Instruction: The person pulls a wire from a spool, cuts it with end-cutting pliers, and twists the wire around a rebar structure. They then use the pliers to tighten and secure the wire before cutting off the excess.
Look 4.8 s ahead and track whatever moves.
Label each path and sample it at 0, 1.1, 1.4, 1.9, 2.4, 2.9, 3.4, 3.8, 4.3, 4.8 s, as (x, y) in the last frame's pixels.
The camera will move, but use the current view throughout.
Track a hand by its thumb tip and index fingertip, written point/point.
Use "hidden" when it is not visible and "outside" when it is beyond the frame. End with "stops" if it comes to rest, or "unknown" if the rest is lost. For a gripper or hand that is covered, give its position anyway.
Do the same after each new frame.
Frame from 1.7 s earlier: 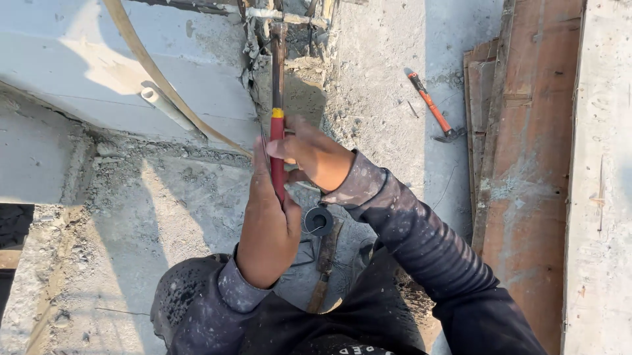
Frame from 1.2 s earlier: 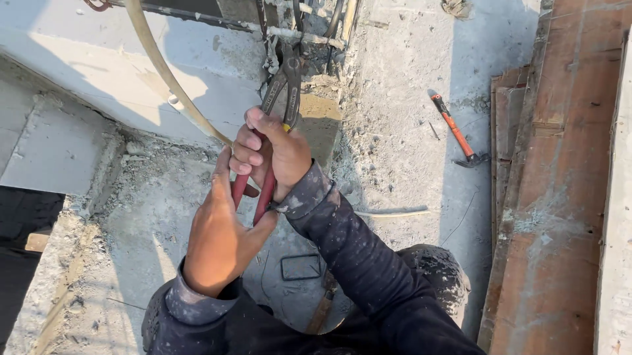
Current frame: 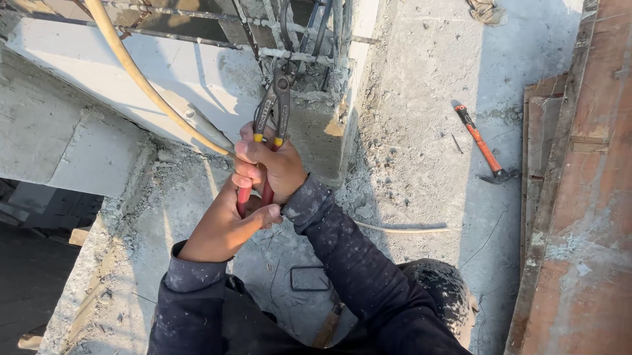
red-handled end-cutting pliers: (269, 138) (257, 135) (259, 138) (254, 126) (263, 142) (267, 137) (265, 125) (288, 135) (268, 122) (264, 132)
thin dark tie wire: hidden hidden hidden (282, 100) hidden hidden hidden (317, 94) (309, 106) (300, 120)
left hand: (273, 208)/(264, 164) (258, 205)/(239, 176) (262, 196)/(260, 196) (266, 184)/(220, 157) (265, 207)/(269, 192) (282, 202)/(276, 190) (280, 189)/(233, 155) (301, 214)/(284, 171) (270, 192)/(239, 166) (276, 197)/(255, 187)
right hand: (243, 148)/(252, 145) (226, 139)/(241, 140) (244, 152)/(249, 145) (220, 125)/(240, 125) (238, 155)/(256, 145) (250, 150)/(260, 145) (231, 116)/(254, 112) (325, 108)/(291, 125) (267, 97)/(255, 109) (253, 125)/(257, 123)

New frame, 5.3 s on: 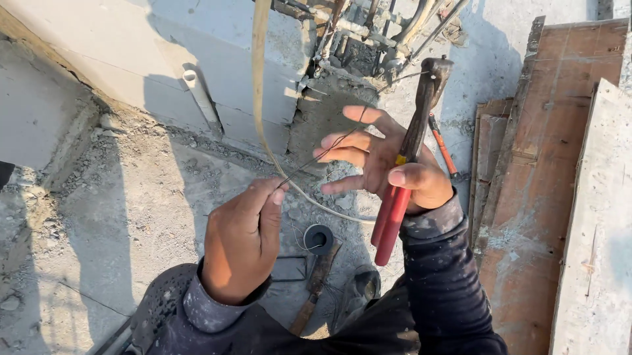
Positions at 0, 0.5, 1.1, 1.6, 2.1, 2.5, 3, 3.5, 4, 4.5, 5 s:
red-handled end-cutting pliers: (407, 161) (397, 150) (374, 135) (392, 144) (451, 176) (399, 195) (389, 201) stops
thin dark tie wire: (338, 141) (328, 151) (303, 162) (299, 135) (308, 147) (288, 138) (284, 131) (276, 124) (278, 118) (293, 138) (302, 135)
left hand: (282, 192)/(283, 180) (267, 206)/(265, 184) (267, 210)/(263, 189) (254, 194)/(250, 182) (252, 199)/(255, 193) (253, 201)/(262, 207) (252, 196)/(253, 190) (262, 185)/(264, 178) (270, 182)/(282, 181) (281, 188)/(280, 171) (275, 169)/(278, 153)
right hand: (385, 176)/(347, 116) (396, 160)/(370, 125) (370, 140)/(378, 135) (422, 183)/(412, 154) (455, 158)/(443, 153) (405, 207)/(409, 198) (384, 175)/(391, 165) (345, 172)/(345, 149) (305, 120)/(340, 63) (315, 100)/(353, 63) (326, 95)/(355, 63)

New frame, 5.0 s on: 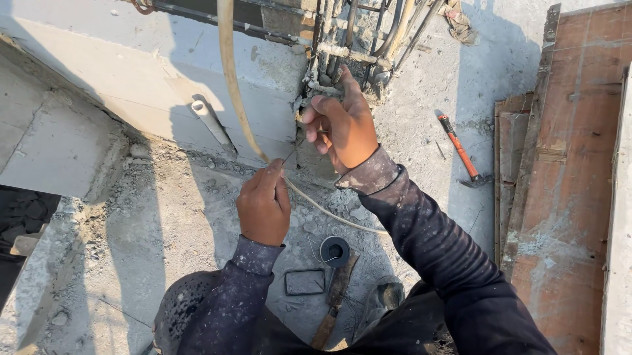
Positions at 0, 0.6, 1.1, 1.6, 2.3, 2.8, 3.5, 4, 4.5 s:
thin dark tie wire: (301, 141) (301, 115) (301, 117) (295, 117) (291, 118) (289, 115) (299, 127) (322, 104) (320, 125)
left hand: (279, 175)/(280, 160) (280, 165)/(283, 159) (282, 161)/(286, 154) (285, 173)/(291, 141) (293, 179)/(296, 146) (271, 173)/(280, 150) (291, 187)/(299, 164) (359, 158)/(357, 133) (385, 170)/(365, 136)
right hand: (321, 100)/(345, 68) (339, 90)/(330, 76) (349, 102)/(348, 88) (325, 117)/(337, 98) (318, 114)/(320, 113) (319, 123)/(321, 121) (313, 134)/(312, 125) (316, 126)/(319, 117) (312, 137)/(317, 118)

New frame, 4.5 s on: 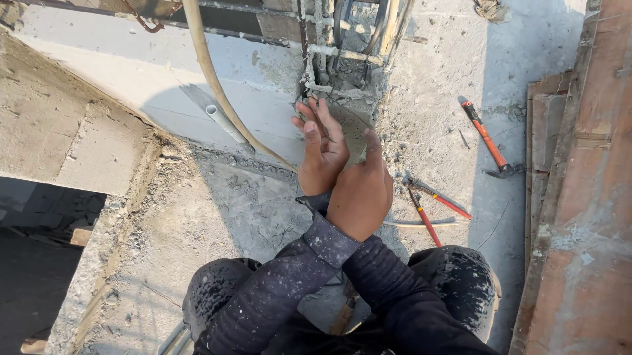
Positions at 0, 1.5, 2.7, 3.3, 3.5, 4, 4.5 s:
red-handled end-cutting pliers: (428, 203) (428, 203) (428, 203) (428, 203) (428, 203) (464, 192) (479, 192)
thin dark tie wire: (318, 116) hidden (314, 87) (376, 113) stops
left hand: (387, 168)/(369, 128) (370, 155)/(360, 134) (313, 139)/(312, 119) (383, 190)/(347, 129) (304, 224)/(279, 175) (377, 242)/(381, 232) (339, 174)/(321, 132)
right hand: (310, 124)/(318, 102) (319, 57)/(323, 54) (348, 74)/(345, 70) (520, 112)/(530, 94) (476, 219)/(502, 180) (456, 231)/(473, 187) (467, 217)/(482, 196)

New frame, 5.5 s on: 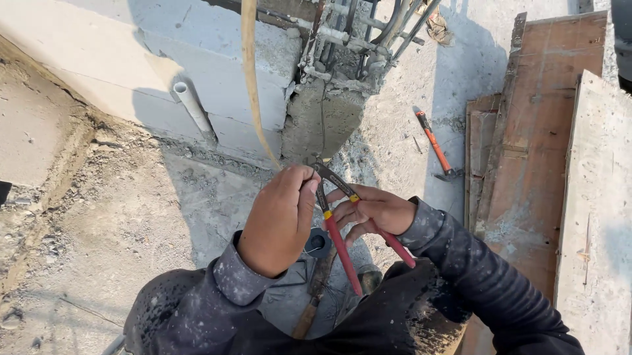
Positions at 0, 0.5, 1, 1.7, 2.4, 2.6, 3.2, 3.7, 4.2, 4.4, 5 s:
red-handled end-cutting pliers: (341, 207) (345, 167) (340, 160) (342, 159) (337, 163) (332, 167) (322, 166) (315, 170) (307, 174) (304, 178) (304, 171)
thin dark tie wire: (323, 128) (317, 121) (314, 124) (319, 129) (324, 149) (327, 96) (333, 90) (342, 92) (338, 97) (336, 102) (334, 105)
left hand: (312, 184)/(311, 175) (317, 181)/(315, 169) (311, 176)/(312, 162) (311, 171)/(313, 173) (316, 182)/(316, 174) (330, 202)/(328, 189) (331, 214)/(328, 174) (330, 223)/(328, 220) (335, 232)/(316, 197) (327, 230)/(335, 217) (330, 222)/(302, 190)
right hand: (357, 208)/(329, 198) (346, 183)/(330, 138) (340, 174)/(322, 135) (344, 170)/(330, 134) (338, 170)/(325, 154) (339, 159)/(322, 151) (305, 159)/(307, 159) (309, 167)/(309, 167) (293, 172)/(309, 163) (299, 180)/(311, 170) (289, 164)/(309, 161)

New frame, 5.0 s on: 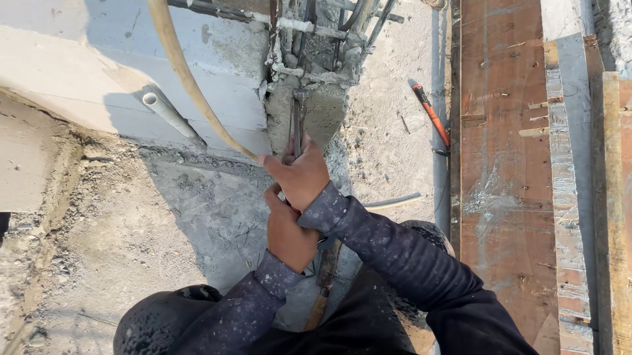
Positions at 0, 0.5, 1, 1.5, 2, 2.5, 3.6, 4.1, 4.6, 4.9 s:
red-handled end-cutting pliers: (295, 158) (295, 171) (287, 171) (290, 166) (290, 171) (287, 167) (286, 182) (285, 177) (287, 170) (290, 163)
thin dark tie wire: (292, 89) (293, 92) (292, 93) (292, 94) (291, 95) hidden hidden (289, 101) (272, 90) (273, 87)
left hand: (319, 211)/(284, 183) (314, 223)/(314, 222) (304, 208)/(295, 200) (312, 227)/(301, 215) (309, 220)/(304, 210) (307, 225)/(284, 198) (308, 237)/(292, 213) (299, 220)/(294, 208) (315, 229)/(299, 198) (321, 215)/(319, 212)
right hand: (265, 159)/(286, 152) (282, 182)/(288, 163) (275, 157)/(278, 150) (276, 173)/(285, 160) (269, 156)/(272, 161) (272, 173)/(279, 169) (262, 197)/(282, 188) (257, 174)/(267, 182) (257, 171)/(281, 173) (280, 151)/(287, 167)

